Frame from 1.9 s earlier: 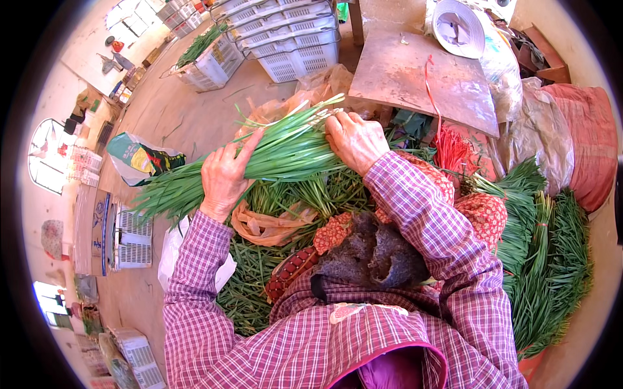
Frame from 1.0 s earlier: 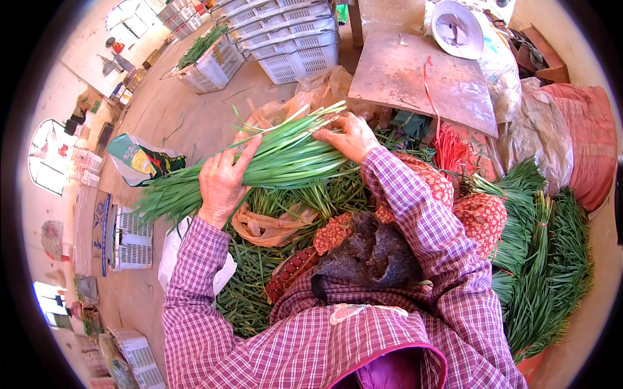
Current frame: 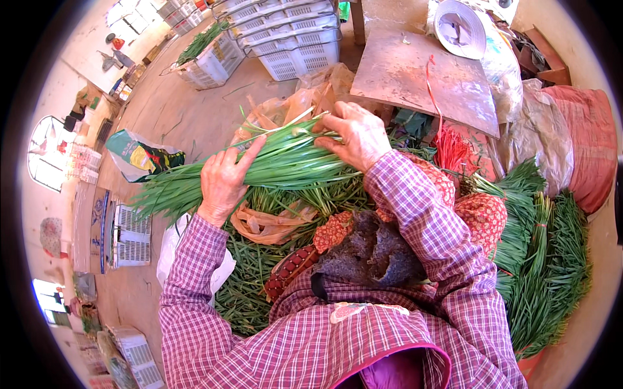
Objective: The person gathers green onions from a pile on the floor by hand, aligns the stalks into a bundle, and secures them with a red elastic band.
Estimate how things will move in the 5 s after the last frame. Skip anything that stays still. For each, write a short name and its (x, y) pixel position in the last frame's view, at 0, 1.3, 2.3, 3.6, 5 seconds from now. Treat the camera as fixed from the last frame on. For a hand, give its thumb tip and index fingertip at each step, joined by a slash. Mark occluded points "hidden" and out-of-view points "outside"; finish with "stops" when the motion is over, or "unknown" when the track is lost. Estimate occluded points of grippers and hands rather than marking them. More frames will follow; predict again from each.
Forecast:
bunch of green onions: (268, 162) (266, 162) (276, 177) (294, 187) (352, 155)
left hand: (240, 169)/(264, 137) (240, 180)/(244, 144) (265, 222)/(274, 191) (288, 239)/(299, 223) (321, 202)/(313, 145)
right hand: (320, 141)/(324, 130) (390, 128)/(393, 125) (343, 89)/(350, 88) (310, 151)/(315, 137) (352, 112)/(334, 119)

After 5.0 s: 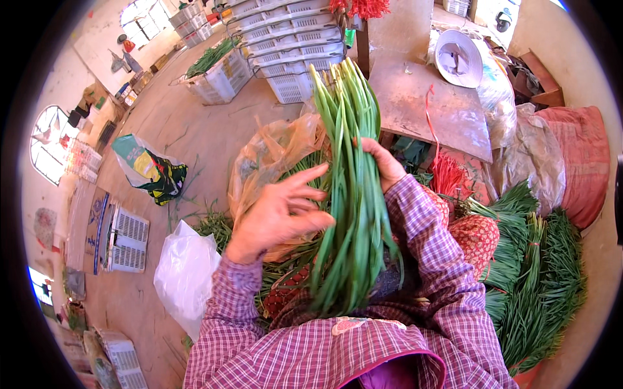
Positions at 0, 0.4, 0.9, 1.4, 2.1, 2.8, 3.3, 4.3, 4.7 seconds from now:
bunch of green onions: (355, 180) (342, 189) (331, 194) (333, 198) (342, 198) (343, 195) (341, 187) (254, 45) (517, 66)
left hand: (329, 221)/(322, 170) (243, 131)/(296, 115) (257, 136)/(295, 96) (275, 131)/(297, 121) (281, 127)/(297, 118) (303, 135)/(312, 93) (300, 101)/(313, 92) outside outside
right hand: (357, 141)/(340, 146) (348, 180)/(313, 180) (344, 136)/(341, 109) (295, 134)/(303, 122) (313, 137)/(305, 123) (301, 27)/(299, 32) (288, 52)/(286, 50) (352, 154)/(357, 151) (395, 162)/(396, 160)

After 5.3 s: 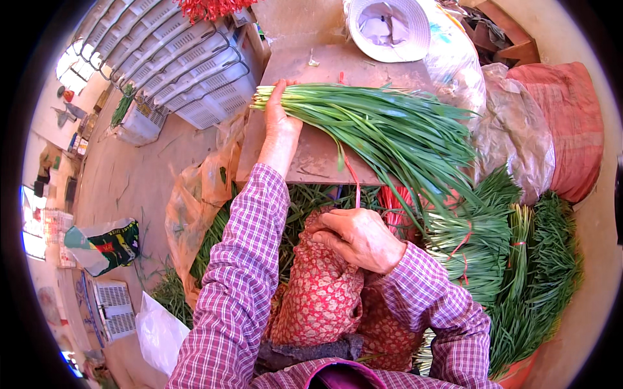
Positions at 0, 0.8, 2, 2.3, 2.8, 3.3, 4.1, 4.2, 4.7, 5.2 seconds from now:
bunch of green onions: (375, 122) (355, 107) (363, 118) stops
bunch of green onions: (221, 248) (221, 248) (221, 248) (221, 248) (221, 248) (226, 243) (207, 248) (211, 248) (215, 245) (221, 244)
left hand: (284, 80)/(278, 82) (257, 92)/(264, 90) (271, 279)/(268, 259) (250, 275)/(254, 262) (258, 272)/(257, 276) (266, 266)/(255, 269) (220, 279)/(204, 270) (230, 283)/(211, 273) (226, 284)/(203, 273) (227, 284)/(207, 276)
right hand: (319, 238)/(319, 230) (340, 143)/(336, 134) (279, 262)/(280, 257) (253, 272)/(257, 265) (262, 255)/(265, 248) (263, 270)/(267, 263) (263, 282)/(267, 275) (263, 284)/(266, 276) (259, 287)/(263, 278) (258, 288)/(264, 279)

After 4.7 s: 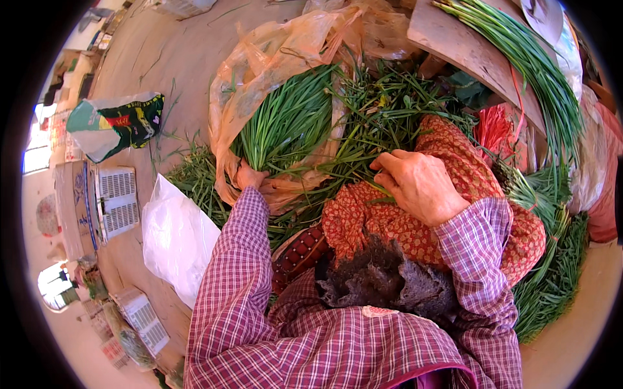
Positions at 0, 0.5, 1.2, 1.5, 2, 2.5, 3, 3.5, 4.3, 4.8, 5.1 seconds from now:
bunch of green onions: (277, 122) (286, 123) (278, 102) (332, 124) (343, 121) (337, 122) (355, 116) (364, 153) (347, 322) (320, 281) (353, 367)
left hand: (269, 174)/(243, 156) (270, 173)/(246, 160) (267, 149)/(249, 143) (350, 178)/(326, 159) (313, 162)/(321, 162) (331, 160)/(332, 158) (311, 171)/(305, 167) (210, 279)/(203, 150) (291, 258)/(310, 221) (275, 242)/(288, 209) (286, 283)/(319, 244)
right hand: (380, 181)/(386, 169) (378, 181)/(387, 172) (265, 130)/(289, 148) (320, 147)/(338, 151) (331, 149)/(338, 152) (328, 155)/(347, 152) (416, 131)/(418, 114) (467, 143)/(445, 99) (396, 219)/(348, 143) (349, 264)/(363, 119) (343, 259)/(338, 137)

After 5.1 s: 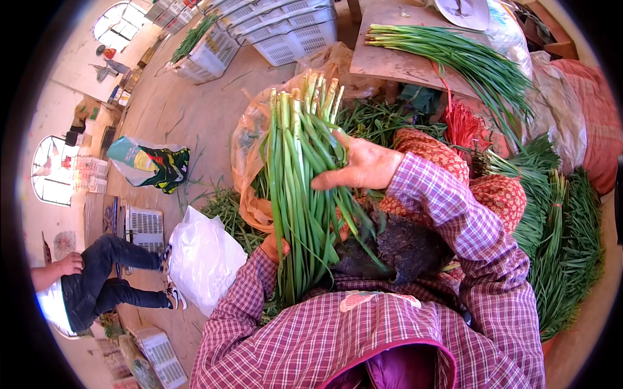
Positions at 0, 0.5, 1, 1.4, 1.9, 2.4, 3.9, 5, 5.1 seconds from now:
bunch of green onions: (300, 180) (296, 186) (252, 195) (239, 186) (291, 192) (279, 186) (285, 180) (278, 177) (278, 177)
left hand: (292, 253)/(317, 224) (277, 246)/(286, 218) (250, 258)/(264, 232) (242, 243)/(258, 224) (277, 265)/(317, 226) (275, 249)/(279, 211) (280, 210)/(269, 176) (275, 203)/(264, 164) (276, 203)/(265, 163)
right hand: (317, 188)/(310, 130) (380, 103)/(372, 97) (438, 73)/(436, 67) (347, 161)/(345, 126) (323, 142)/(318, 152) (354, 96)/(344, 93) (322, 139)/(321, 128) (304, 157)/(307, 148) (305, 153)/(309, 145)

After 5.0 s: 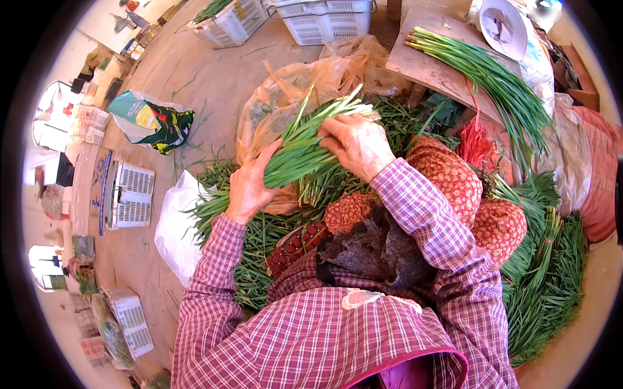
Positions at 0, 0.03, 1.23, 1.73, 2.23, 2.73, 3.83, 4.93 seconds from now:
bunch of green onions: (292, 158) (292, 158) (295, 162) (295, 155) (295, 157) (275, 164) (270, 156) (283, 164)
left hand: (282, 184)/(279, 141) (283, 184)/(280, 141) (292, 200)/(280, 161) (282, 192)/(273, 153) (284, 194)/(275, 153) (274, 199)/(262, 163) (265, 208)/(266, 167) (267, 226)/(274, 189)
right hand: (325, 142)/(330, 134) (327, 138)/(332, 131) (338, 117)/(344, 108) (343, 129)/(344, 117) (351, 120)/(345, 114) (360, 110)/(365, 104) (360, 117)/(362, 108) (334, 83)/(348, 81)

